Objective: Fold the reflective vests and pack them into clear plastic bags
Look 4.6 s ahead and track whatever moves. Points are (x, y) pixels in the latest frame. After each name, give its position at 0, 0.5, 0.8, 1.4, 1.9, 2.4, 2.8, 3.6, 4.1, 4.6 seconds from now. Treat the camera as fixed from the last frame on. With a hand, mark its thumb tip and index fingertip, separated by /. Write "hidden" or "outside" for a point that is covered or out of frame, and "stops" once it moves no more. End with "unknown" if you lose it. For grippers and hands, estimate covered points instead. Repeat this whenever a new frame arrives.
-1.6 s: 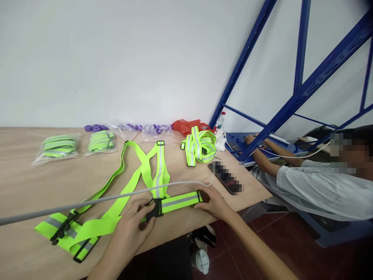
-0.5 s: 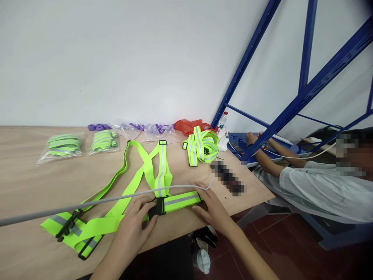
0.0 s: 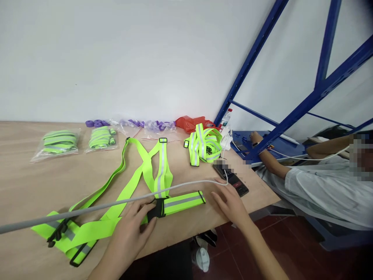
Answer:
black smartphone: (231, 179) (229, 180) (228, 180) (231, 177) (231, 177) (230, 177) (230, 177) (232, 177) (228, 181) (230, 187)
left hand: (153, 215)/(157, 206) (154, 214)/(157, 205) (154, 214)/(157, 205) (155, 216)/(156, 205) (155, 216)/(157, 205) (155, 215)/(157, 205) (155, 215)/(157, 205) (154, 215)/(157, 205) (153, 214)/(159, 205) (150, 222)/(155, 205)

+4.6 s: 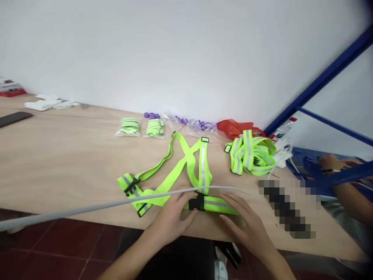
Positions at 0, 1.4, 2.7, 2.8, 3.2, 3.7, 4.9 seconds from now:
neon yellow reflective strap vest: (173, 180) (175, 182) (183, 186) (183, 185) (189, 182) (191, 182) (192, 184)
left hand: (192, 210)/(199, 197) (113, 173)/(108, 183) (98, 170)/(92, 178) (105, 170)/(99, 176) (175, 194)/(174, 200) (186, 208)/(187, 212) (179, 208)/(180, 191)
right hand: (223, 213)/(218, 196) (141, 205)/(142, 204) (165, 212)/(156, 201) (165, 213)/(156, 202) (173, 223)/(160, 218) (222, 212)/(215, 201) (215, 217)/(213, 193)

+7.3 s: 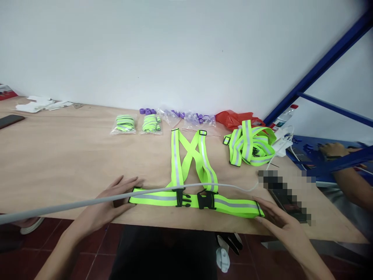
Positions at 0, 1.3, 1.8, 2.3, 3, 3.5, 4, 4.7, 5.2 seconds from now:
right hand: (256, 216)/(251, 199) (254, 215)/(250, 201) (254, 216)/(248, 204) (248, 215)/(243, 205) (211, 207)/(209, 193) (208, 206)/(204, 192) (204, 205)/(203, 195) (202, 205)/(202, 194) (201, 207)/(200, 197)

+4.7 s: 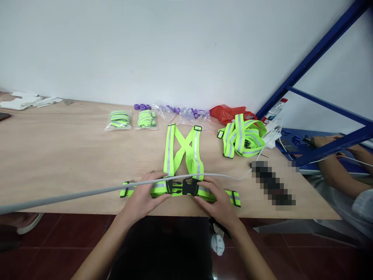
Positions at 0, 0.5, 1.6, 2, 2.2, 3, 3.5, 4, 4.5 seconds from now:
left hand: (168, 192)/(167, 175) (169, 195)/(170, 177) (175, 197)/(175, 179) (176, 197)/(177, 180) (177, 196)/(178, 179) (130, 195)/(134, 179) (132, 197)/(141, 178) (130, 196)/(140, 179) (124, 193)/(132, 176)
right hand: (198, 194)/(197, 184) (197, 196)/(195, 187) (195, 196)/(195, 187) (194, 197)/(193, 187) (194, 195)/(193, 185) (236, 203)/(233, 186) (235, 200)/(233, 193) (238, 203)/(231, 190) (230, 201)/(222, 187)

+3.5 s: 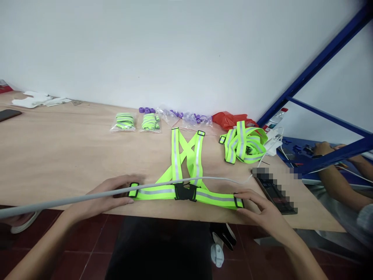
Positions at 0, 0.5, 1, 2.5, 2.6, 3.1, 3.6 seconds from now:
left hand: (134, 197)/(144, 179) (132, 197)/(142, 180) (126, 194)/(135, 177) (133, 192)/(139, 176) (132, 192)/(139, 176) (132, 191)/(136, 177) (133, 192)/(136, 179)
right hand: (237, 206)/(234, 199) (239, 209)/(233, 196) (232, 207)/(223, 192) (228, 192)/(225, 181) (226, 196)/(222, 187) (229, 222)/(227, 203) (246, 208)/(239, 191)

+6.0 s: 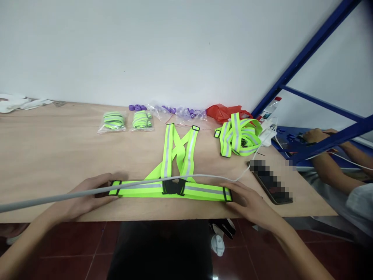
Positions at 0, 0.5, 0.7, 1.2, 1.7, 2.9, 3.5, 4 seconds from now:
right hand: (227, 200)/(217, 185) (230, 198)/(220, 185) (230, 201)/(220, 187) (232, 203)/(221, 195) (233, 205)/(222, 198) (193, 127)/(193, 121) (192, 125)/(193, 121) (190, 130)/(192, 126)

